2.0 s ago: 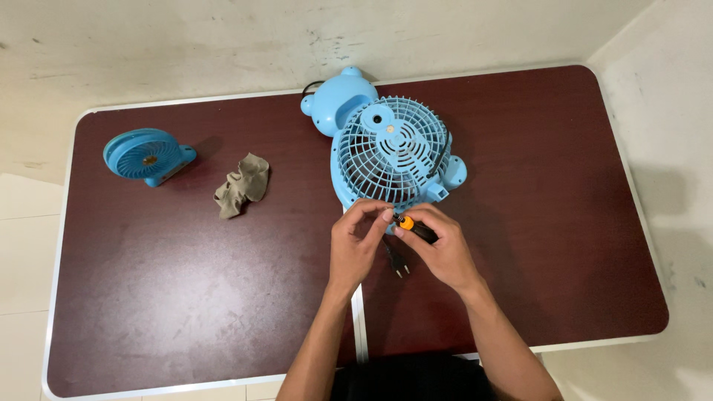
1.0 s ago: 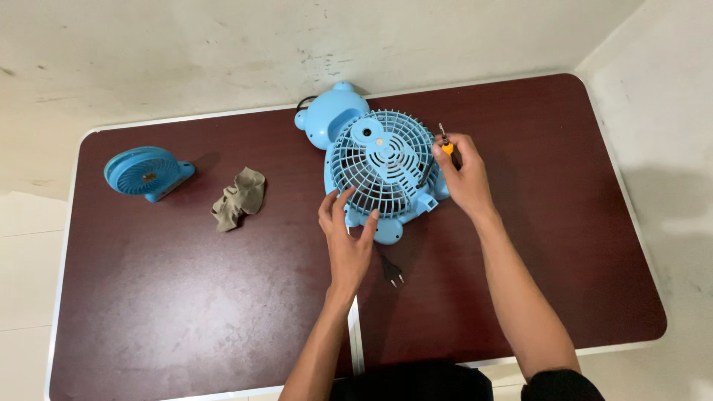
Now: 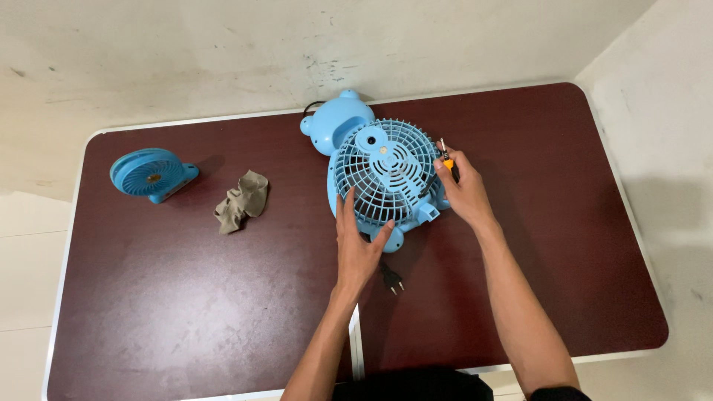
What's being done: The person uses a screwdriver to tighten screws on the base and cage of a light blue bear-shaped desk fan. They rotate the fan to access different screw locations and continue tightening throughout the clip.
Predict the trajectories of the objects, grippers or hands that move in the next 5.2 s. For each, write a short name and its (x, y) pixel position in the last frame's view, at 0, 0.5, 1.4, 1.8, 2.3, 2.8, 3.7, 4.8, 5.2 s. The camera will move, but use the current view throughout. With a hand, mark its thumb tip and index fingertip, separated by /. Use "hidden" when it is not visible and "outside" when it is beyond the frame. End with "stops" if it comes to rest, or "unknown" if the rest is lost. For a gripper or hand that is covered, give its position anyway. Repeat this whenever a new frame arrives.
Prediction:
light blue bear-shaped fan: (382, 166) (382, 177) (374, 184) (371, 191) (369, 192) stops
orange and black screwdriver: (449, 164) (450, 191) (444, 199) (444, 208) (444, 210) (443, 221) (440, 245) (426, 260) (416, 261)
left hand: (393, 223)/(350, 187) (390, 222)/(347, 186) (373, 217)/(333, 184) (378, 228)/(345, 190) (406, 242)/(401, 211) (401, 247)/(402, 215) (398, 245)/(407, 216) (399, 250)/(410, 218) (396, 252)/(409, 218)
right hand: (437, 161)/(438, 158) (438, 188)/(440, 180) (432, 197)/(430, 193) (429, 203)/(426, 205) (431, 208)/(428, 204) (435, 224)/(443, 212) (433, 252)/(435, 240) (431, 266)/(423, 252) (421, 267)/(420, 257)

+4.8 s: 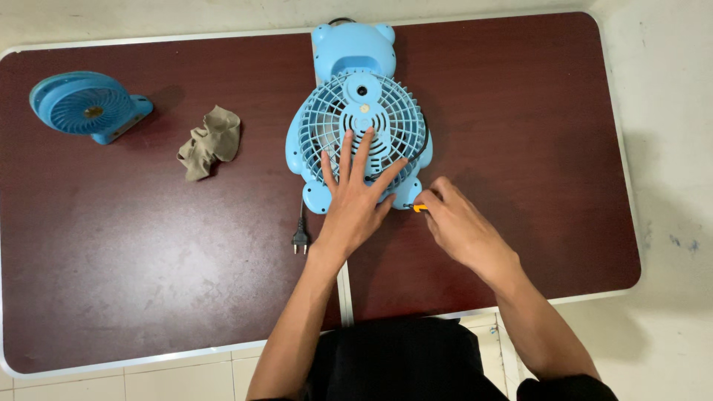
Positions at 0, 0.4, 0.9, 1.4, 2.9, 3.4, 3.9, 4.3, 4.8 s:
left hand: (391, 198)/(406, 163) (387, 200)/(405, 162) (386, 201)/(405, 164) (386, 201)/(404, 167) (386, 199)/(395, 169) stops
right hand: (425, 215)/(417, 199) (415, 216)/(414, 205) (418, 217)/(418, 200) (420, 219)/(421, 203) (407, 218)/(418, 206) (408, 219)/(424, 205) (405, 215)/(422, 204) (408, 219)/(423, 203) (412, 222)/(425, 209)

